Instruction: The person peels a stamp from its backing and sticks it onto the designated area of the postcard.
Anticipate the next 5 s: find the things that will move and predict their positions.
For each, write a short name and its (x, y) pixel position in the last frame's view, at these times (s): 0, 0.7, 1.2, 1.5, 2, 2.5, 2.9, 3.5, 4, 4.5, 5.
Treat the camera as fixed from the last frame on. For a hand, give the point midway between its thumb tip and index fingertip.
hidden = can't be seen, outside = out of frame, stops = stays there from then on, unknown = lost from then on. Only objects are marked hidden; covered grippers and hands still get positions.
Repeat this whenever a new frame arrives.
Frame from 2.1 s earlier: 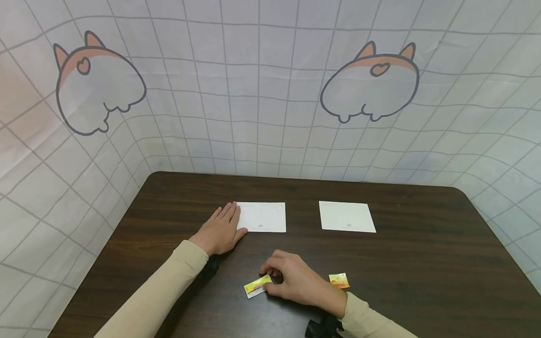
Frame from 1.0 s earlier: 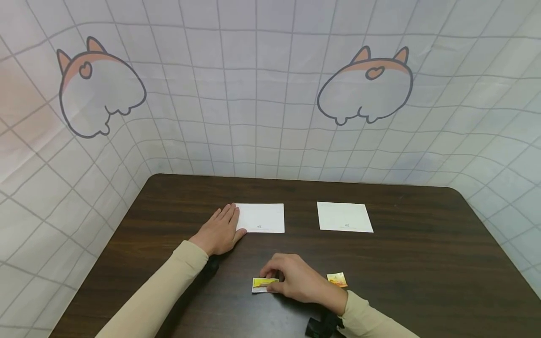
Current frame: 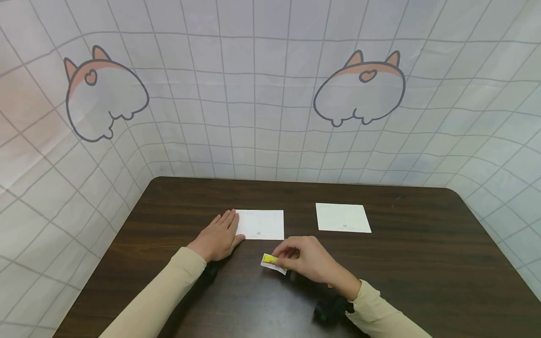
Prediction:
yellow rectangular stamp sticker: (273, 263) (281, 245) (284, 235) (284, 233) (283, 231) (285, 235) (285, 233) (284, 223) (282, 225) (282, 222) (279, 220)
right hand: (274, 257) (281, 238) (283, 229) (284, 226) (283, 225) (283, 228) (285, 221) (292, 210) (290, 216) (291, 214) (283, 223)

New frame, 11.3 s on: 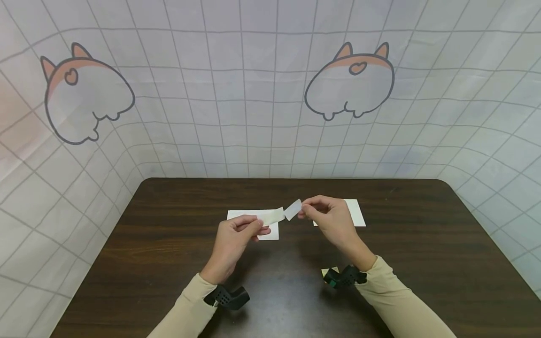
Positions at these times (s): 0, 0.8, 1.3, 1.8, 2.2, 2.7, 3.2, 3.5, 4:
white stamp backing paper: (292, 209) (287, 224) (281, 237) (274, 257) (267, 268) (264, 275) stops
right hand: (299, 206) (292, 220) (286, 231) (278, 247) (272, 258) (269, 264) (271, 258) (274, 245) (286, 222)

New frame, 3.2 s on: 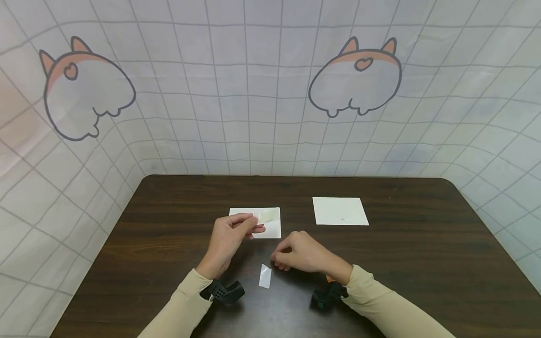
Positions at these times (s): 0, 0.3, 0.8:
right hand: (273, 257) (276, 244) (288, 221)

